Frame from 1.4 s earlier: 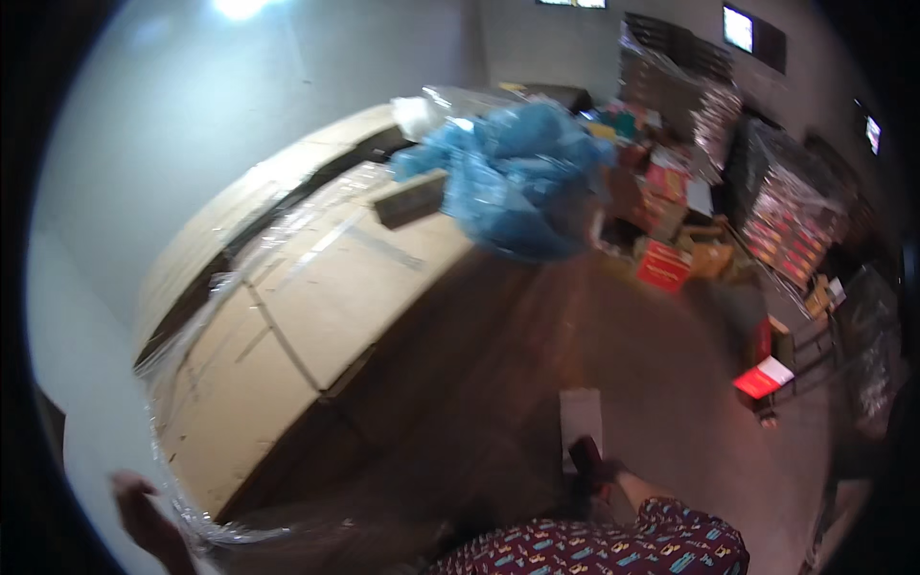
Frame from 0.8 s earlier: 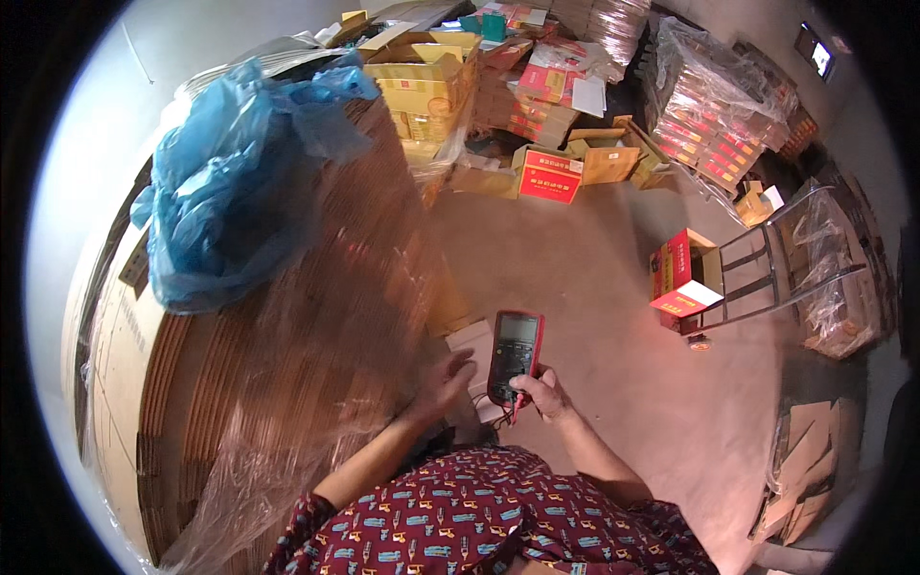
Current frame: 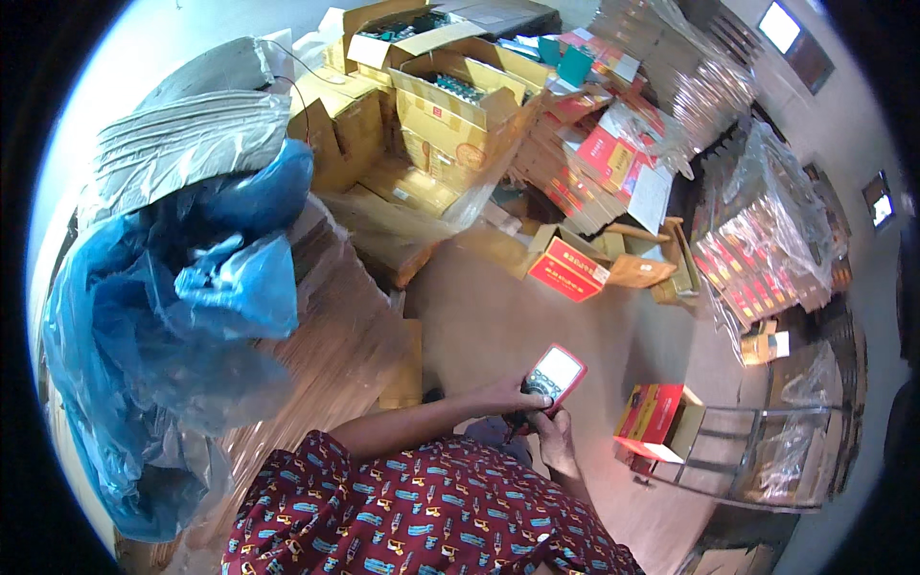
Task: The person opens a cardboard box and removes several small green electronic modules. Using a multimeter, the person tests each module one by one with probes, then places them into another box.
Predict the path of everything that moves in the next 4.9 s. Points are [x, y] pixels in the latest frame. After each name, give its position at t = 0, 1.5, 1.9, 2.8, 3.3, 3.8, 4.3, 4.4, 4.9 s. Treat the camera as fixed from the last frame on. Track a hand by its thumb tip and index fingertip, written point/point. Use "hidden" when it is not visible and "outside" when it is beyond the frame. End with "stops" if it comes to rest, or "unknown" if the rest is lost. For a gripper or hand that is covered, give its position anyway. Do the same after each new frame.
red digital multimeter: [548, 382] [494, 133] [455, 124] [474, 93] [460, 105] [459, 91] stops
open cardboard box of flat-packed green modules: [312, 137] [312, 137] [312, 137] [312, 137] [312, 137] [284, 126] [286, 144] [281, 147] [286, 139]
left hand: [548, 403]/[550, 385] [495, 141]/[493, 142] [460, 131]/[450, 136] [480, 96]/[468, 103] [471, 111]/[459, 109] [304, 139]/[289, 122] [309, 167]/[297, 173] [291, 175]/[276, 186] [294, 167]/[292, 185]
right hand: [532, 413]/[526, 407] [503, 139]/[496, 145] [508, 122]/[507, 123] [514, 128]/[510, 126] [513, 132]/[512, 130] [525, 169]/[525, 169] [376, 143]/[379, 150] [344, 136]/[352, 144] [330, 142]/[331, 148]

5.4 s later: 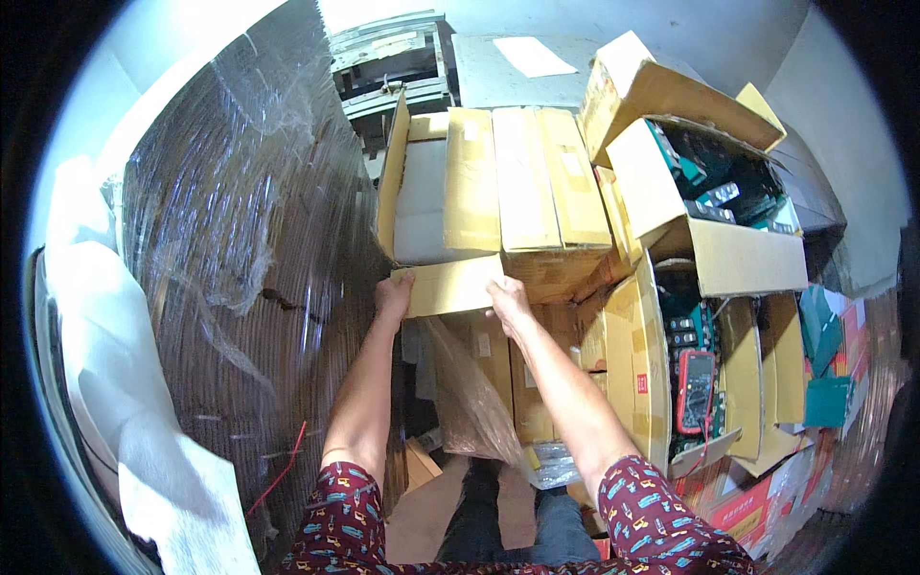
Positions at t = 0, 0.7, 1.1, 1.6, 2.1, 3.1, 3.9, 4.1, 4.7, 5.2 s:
open cardboard box of flat-packed green modules: [438, 206] [430, 207] [437, 203] [433, 200] [428, 201] [435, 198] [448, 216] [420, 220] [441, 275] [438, 268]
left hand: [414, 273]/[405, 282] [368, 235]/[359, 241] [386, 235]/[374, 241] [356, 235]/[342, 227] [359, 234]/[350, 235] [382, 221]/[369, 222] [396, 252]/[388, 256] [367, 252]/[356, 250] [385, 329]/[374, 339] [374, 316]/[368, 317]
right hand: [484, 280]/[481, 281] [470, 238]/[488, 224] [485, 230]/[501, 238] [489, 237]/[504, 231] [487, 226]/[486, 223] [501, 204]/[512, 204] [516, 238]/[523, 237] [489, 227]/[497, 226] [520, 282]/[525, 276] [516, 268]/[521, 265]

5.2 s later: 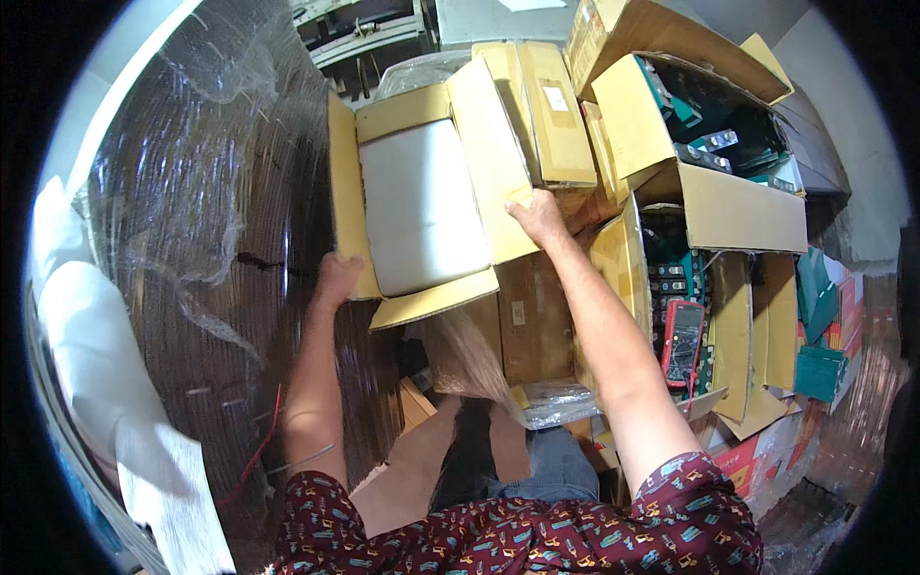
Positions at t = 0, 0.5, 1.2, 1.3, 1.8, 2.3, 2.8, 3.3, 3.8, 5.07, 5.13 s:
open cardboard box of flat-packed green modules: [424, 206] [424, 223] [466, 355] [468, 356] [467, 344] [471, 336] stops
white foam sheet: [424, 207] [424, 207] [424, 207] [424, 207] [424, 207] [424, 207] [482, 340] [468, 332] [543, 445] [578, 461] [578, 461]
left hand: [362, 257]/[356, 259] [388, 294]/[375, 299] [478, 424]/[476, 429] [482, 426]/[476, 433] [469, 419]/[463, 424] [470, 410]/[446, 404] [417, 302]/[419, 301] [411, 265]/[391, 246] [460, 332]/[455, 310] [515, 420]/[504, 386] [507, 415]/[493, 383]
right hand: [505, 206]/[511, 202] [501, 236]/[513, 234] [544, 376]/[556, 374] [539, 366]/[550, 367] [525, 340]/[526, 335] [508, 355]/[530, 325] [507, 352]/[533, 321] [501, 354]/[527, 328] [557, 416]/[557, 409] [533, 359]/[538, 337] [530, 359]/[536, 339]

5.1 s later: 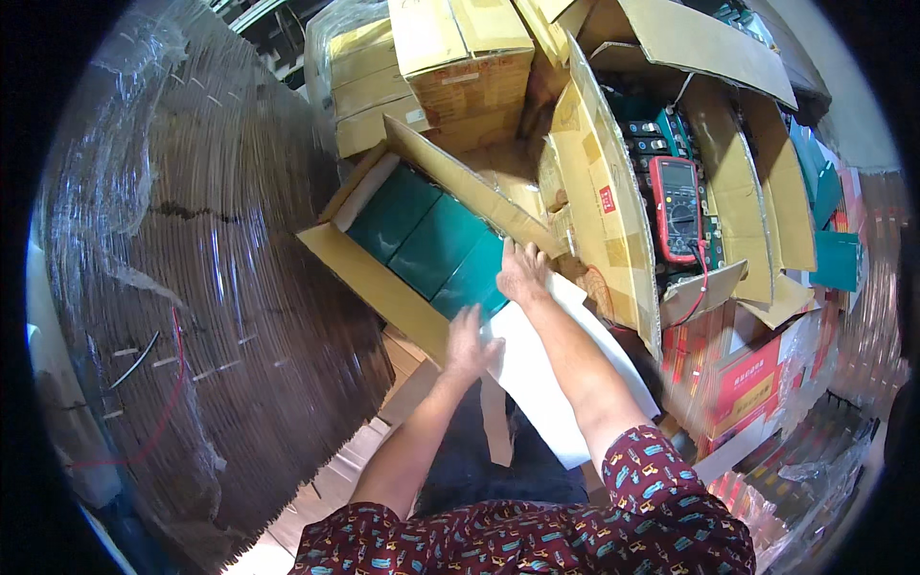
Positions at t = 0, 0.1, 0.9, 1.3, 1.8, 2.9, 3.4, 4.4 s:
green rectangular battery module: [479, 282] [479, 282] [486, 301] [486, 301] [483, 296] stops
left hand: [502, 343]/[481, 305] [491, 338]/[467, 304] [476, 328]/[468, 301] [484, 325]/[469, 300] [474, 325]/[464, 294] [658, 338]/[658, 311] [646, 345]/[638, 333] [691, 402]/[682, 404]
right hand: [509, 269]/[512, 244] [506, 269]/[510, 246] [519, 313]/[543, 280] [511, 304]/[506, 274] [546, 340]/[533, 316] [671, 228]/[674, 215] [689, 233]/[693, 231] [782, 320]/[748, 299]

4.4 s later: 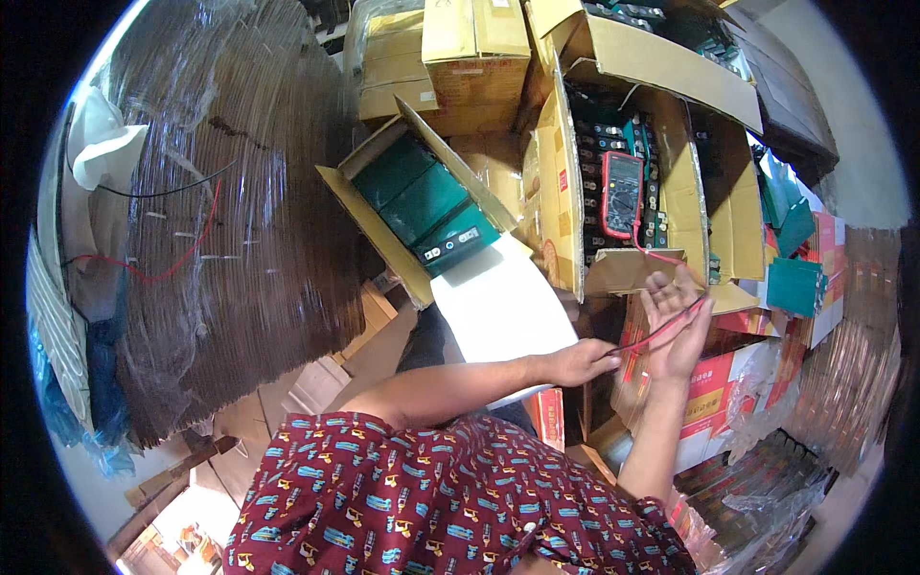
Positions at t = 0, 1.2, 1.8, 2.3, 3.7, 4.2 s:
red test probe: [664, 326] [565, 282] [457, 270] [505, 252] [491, 260] [484, 261]
black test probe: [647, 339] [541, 291] [471, 274] [400, 253] [404, 269] [403, 271]
left hand: [617, 362]/[611, 367] [513, 321]/[521, 280] [469, 274]/[471, 269] [410, 248]/[412, 249] [418, 262]/[418, 261] [416, 263]/[416, 263]
right hand: [706, 294]/[673, 273] [607, 240]/[587, 240] [479, 292]/[471, 261] [487, 256]/[495, 253] [480, 261]/[482, 252] [475, 263]/[476, 252]

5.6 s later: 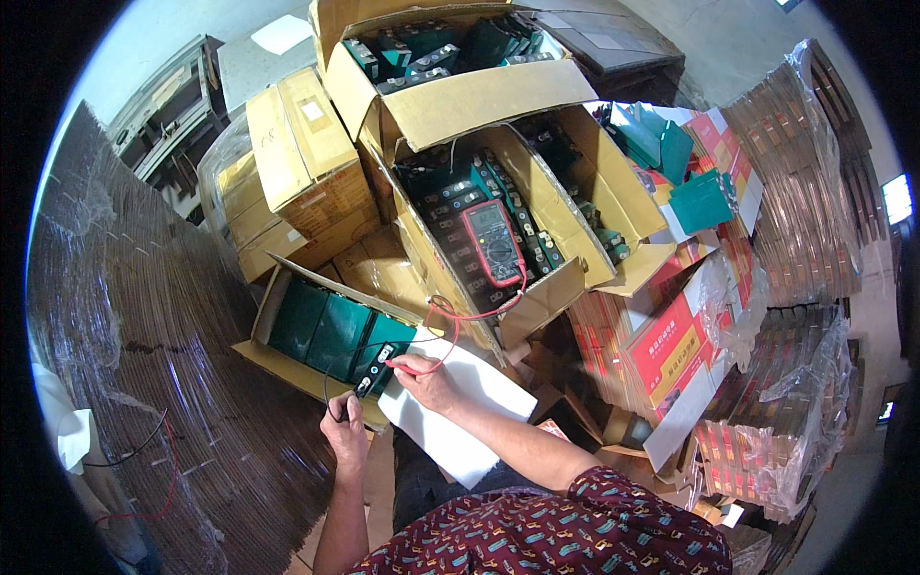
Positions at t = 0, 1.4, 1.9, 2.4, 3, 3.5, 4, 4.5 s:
green rectangular battery module: [378, 361] [379, 372] [456, 441] [586, 418] [666, 384] [660, 368] [681, 365] [738, 339]
red test probe: [404, 368] [477, 355] [487, 383] hidden hidden [561, 346] [565, 344] [597, 350]
black test probe: [345, 405] hidden [488, 397] hidden hidden [561, 368] [572, 372] [573, 361]
left hand: [352, 398]/[355, 399] [343, 371]/[325, 377] [355, 378]/[348, 374] [512, 338]/[522, 365] [606, 366]/[599, 359] [569, 344]/[566, 351] [568, 364]/[565, 373] [621, 347]/[621, 349]
right hand: [397, 373]/[395, 365] [466, 363]/[470, 366] [503, 394]/[472, 392] [587, 410]/[554, 383] [627, 382]/[594, 371] [644, 373]/[634, 371] [665, 362]/[665, 360] [588, 375]/[582, 348]

